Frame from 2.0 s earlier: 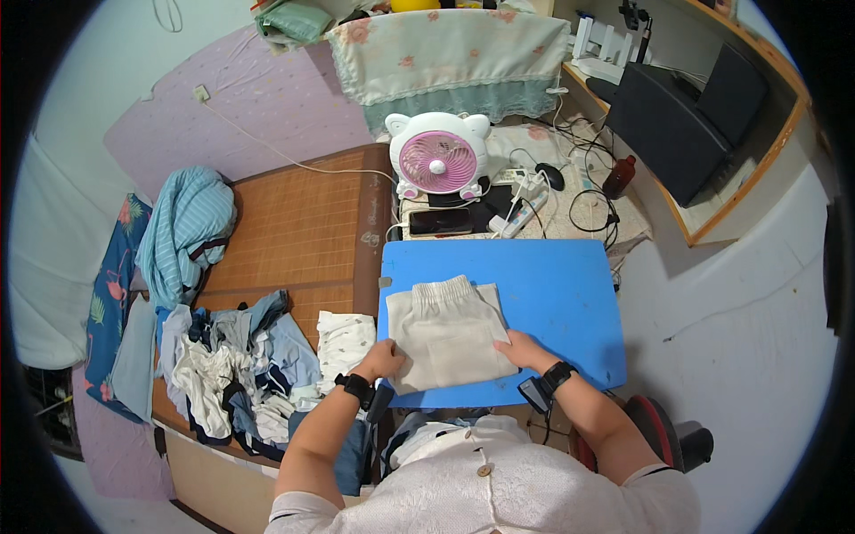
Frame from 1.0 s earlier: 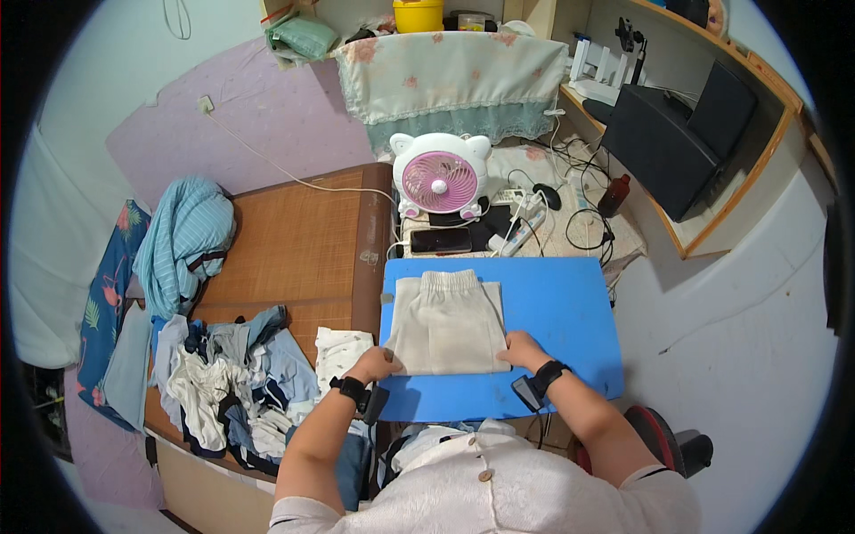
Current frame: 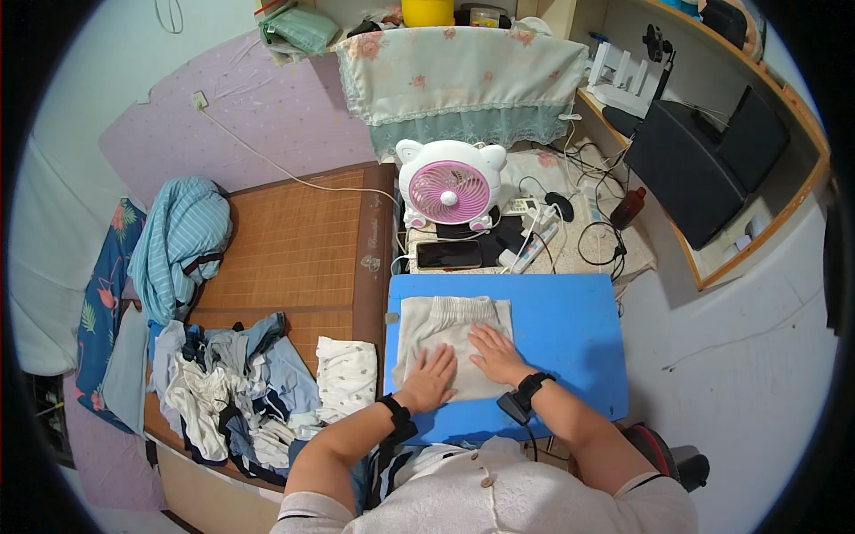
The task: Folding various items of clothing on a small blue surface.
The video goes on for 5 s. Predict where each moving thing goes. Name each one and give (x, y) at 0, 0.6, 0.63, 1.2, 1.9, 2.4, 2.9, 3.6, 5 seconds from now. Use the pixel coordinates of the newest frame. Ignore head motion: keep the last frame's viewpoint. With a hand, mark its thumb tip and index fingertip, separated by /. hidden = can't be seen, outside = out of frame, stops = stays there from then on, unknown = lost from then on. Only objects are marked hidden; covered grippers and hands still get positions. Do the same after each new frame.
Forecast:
beige shorts: (452, 344) (447, 340) (448, 339) (455, 342) (455, 342) (461, 341) (410, 372) (327, 474) (360, 466)
left hand: (455, 390)/(458, 358) (464, 395)/(473, 385) (464, 396)/(472, 386) (450, 362)/(439, 329) (451, 370)/(454, 341) (427, 341)/(398, 338) (377, 392)/(363, 386) (327, 500)/(317, 503) (259, 434)/(251, 437)
right hand: (474, 353)/(472, 333) (461, 343)/(454, 322) (460, 344)/(454, 323) (472, 352)/(473, 327) (470, 364)/(470, 337) (498, 340)/(513, 328) (442, 354)/(445, 345) (335, 440)/(328, 429) (338, 408)/(340, 410)

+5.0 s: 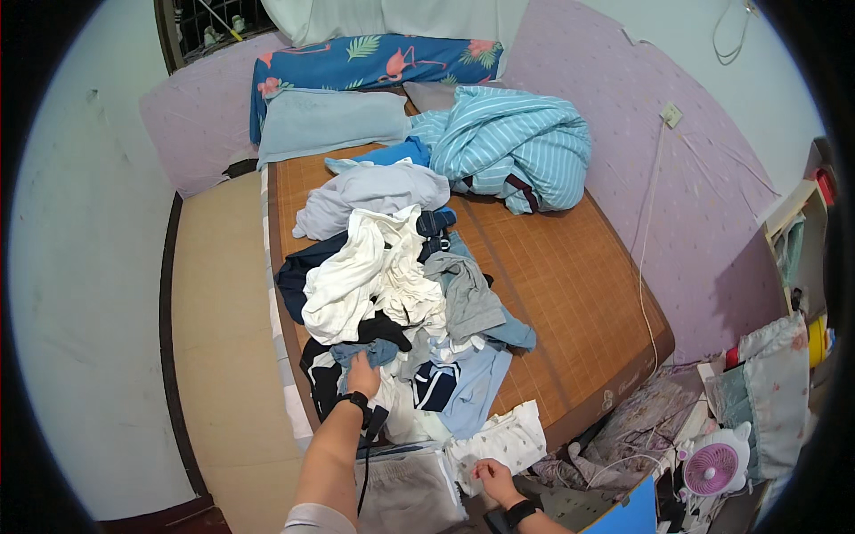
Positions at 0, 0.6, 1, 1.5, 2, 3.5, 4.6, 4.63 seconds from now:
black T-shirt: (385, 330) (391, 334) (399, 346) (533, 420) (651, 484) outside outside outside
slate blue garment: (370, 354) (401, 385) stops
left hand: (377, 366)/(364, 350) (384, 346)/(378, 327) (414, 370)/(409, 367) (537, 436)/(539, 414) (559, 458)/(575, 441) outside outside (672, 527)/(667, 532)
right hand: (479, 463)/(475, 463) (473, 446)/(468, 445) (479, 442)/(475, 441) (521, 415)/(521, 406) (685, 482)/(681, 469) outside unknown

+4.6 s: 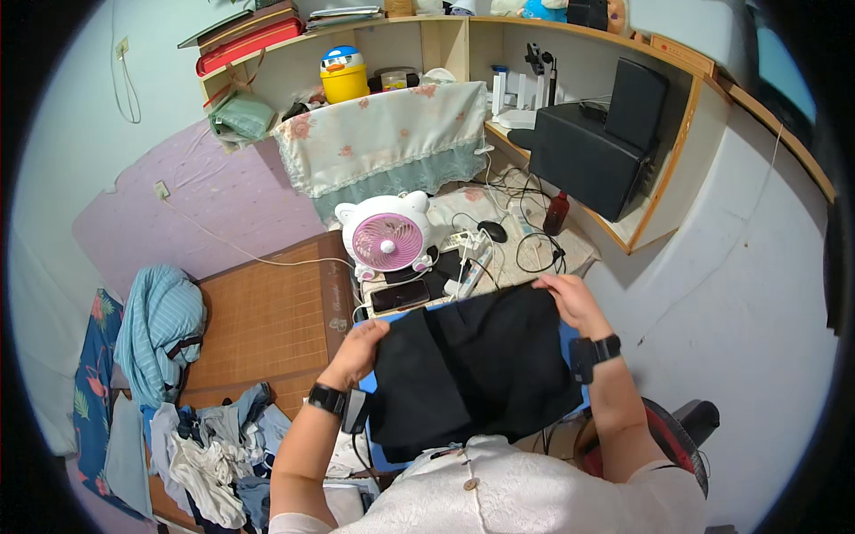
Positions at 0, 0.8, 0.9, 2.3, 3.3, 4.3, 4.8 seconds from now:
black T-shirt: (468, 370) (453, 388) (453, 387) (467, 381) (460, 391) (459, 396) (456, 381)
left hand: (384, 324)/(389, 329) (393, 394)/(387, 376) (391, 392)/(385, 378) (387, 404)/(363, 393) (381, 459)/(381, 452) (398, 337)/(393, 335) (369, 344)/(346, 343)
right hand: (540, 277)/(534, 284) (519, 376)/(527, 366) (520, 374)/(528, 368) (540, 387)/(550, 379) (550, 411)/(548, 415) (509, 333)/(512, 335) (525, 314)/(530, 311)

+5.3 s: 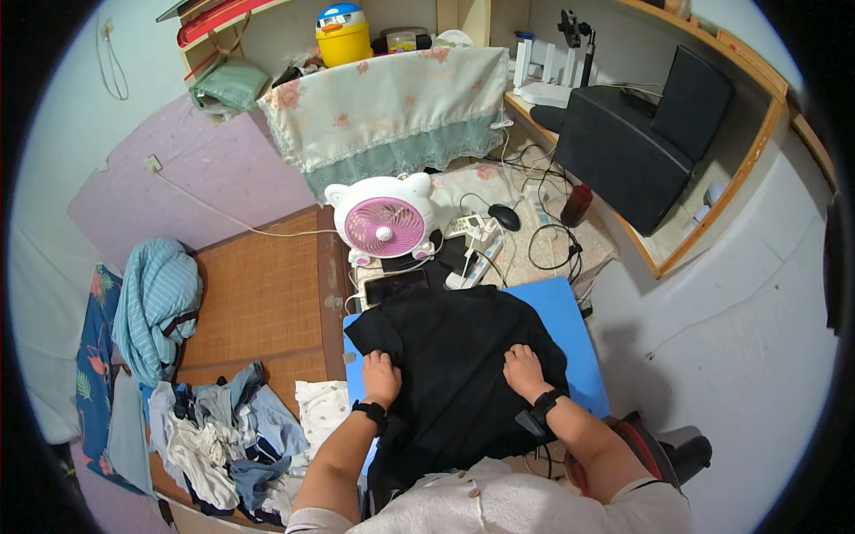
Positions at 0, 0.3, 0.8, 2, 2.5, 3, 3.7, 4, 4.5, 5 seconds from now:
left hand: (396, 366)/(388, 356) (347, 363)/(345, 364) (346, 360)/(351, 364) (406, 417)/(402, 388) (424, 413)/(408, 414) (468, 339)/(464, 342) (495, 351)/(491, 321) (504, 348)/(497, 312) (508, 338)/(500, 316) (462, 338)/(458, 343)
right hand: (498, 370)/(506, 351) (492, 381)/(501, 362) (499, 366)/(503, 358) (492, 386)/(496, 369) (508, 398)/(504, 383) (521, 354)/(517, 355) (563, 321)/(566, 329) (557, 329)/(559, 331) (530, 324)/(534, 308) (483, 376)/(479, 357)

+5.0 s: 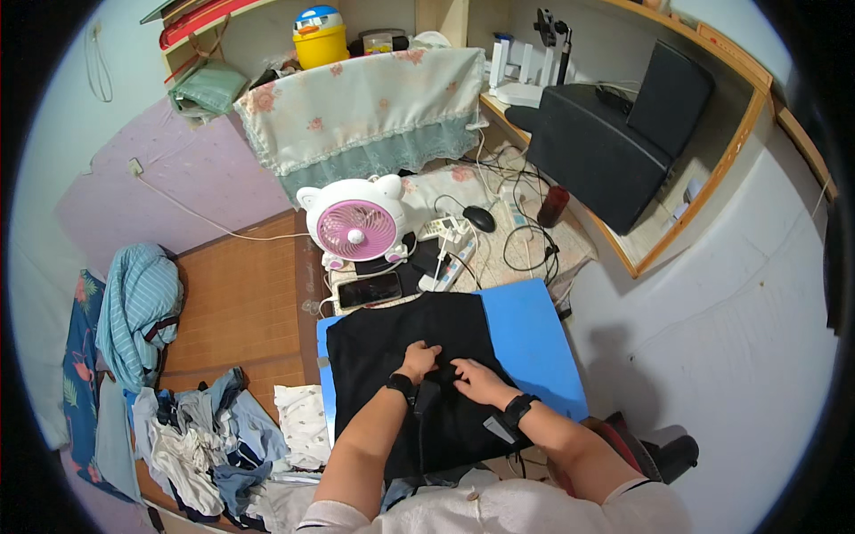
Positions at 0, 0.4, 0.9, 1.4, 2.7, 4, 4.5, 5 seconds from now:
left hand: (438, 340)/(434, 345) (429, 346)/(422, 346) (440, 359)/(435, 365) (420, 372)/(415, 368) (388, 427)/(382, 414) (392, 455)/(387, 426) (396, 451)/(395, 424) (346, 438)/(336, 420)
right hand: (459, 378)/(456, 358) (498, 376)/(500, 367) (460, 392)/(465, 379) (458, 380)/(459, 372) (398, 345)/(399, 338) (344, 361)/(333, 337) (399, 394)/(392, 368) (500, 377)/(507, 362)

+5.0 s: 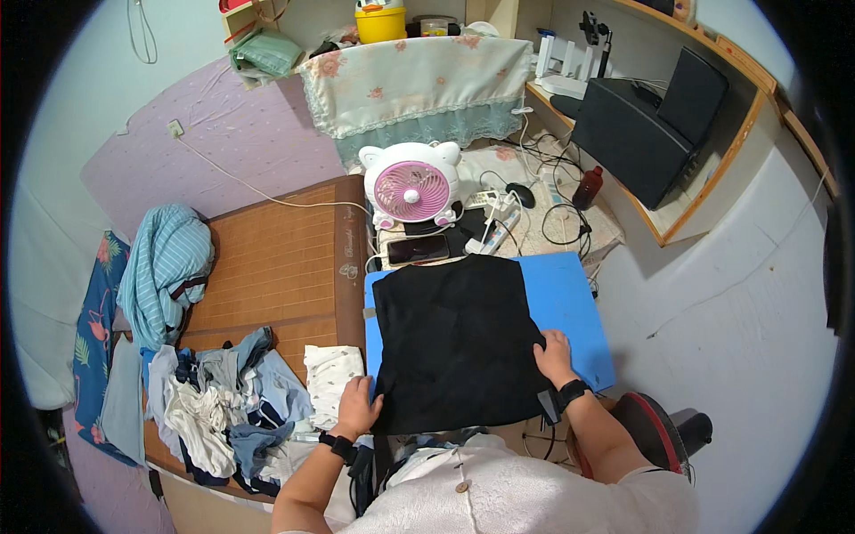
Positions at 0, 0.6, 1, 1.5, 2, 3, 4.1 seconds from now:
black T-shirt: (457, 347) (464, 347) (461, 347) (463, 348) (464, 356) (460, 340) (460, 327)
left hand: (382, 392)/(374, 374) (412, 395)/(411, 362) (404, 401)/(402, 371) (382, 437)/(368, 428) (376, 447)/(373, 440) (374, 383)/(394, 360) (352, 285)/(355, 289)
right hand: (533, 341)/(540, 327) (550, 354)/(559, 342) (541, 368)/(546, 348) (561, 410)/(572, 397) (555, 419)/(564, 414) (543, 366)/(531, 352) (552, 289)/(556, 288)

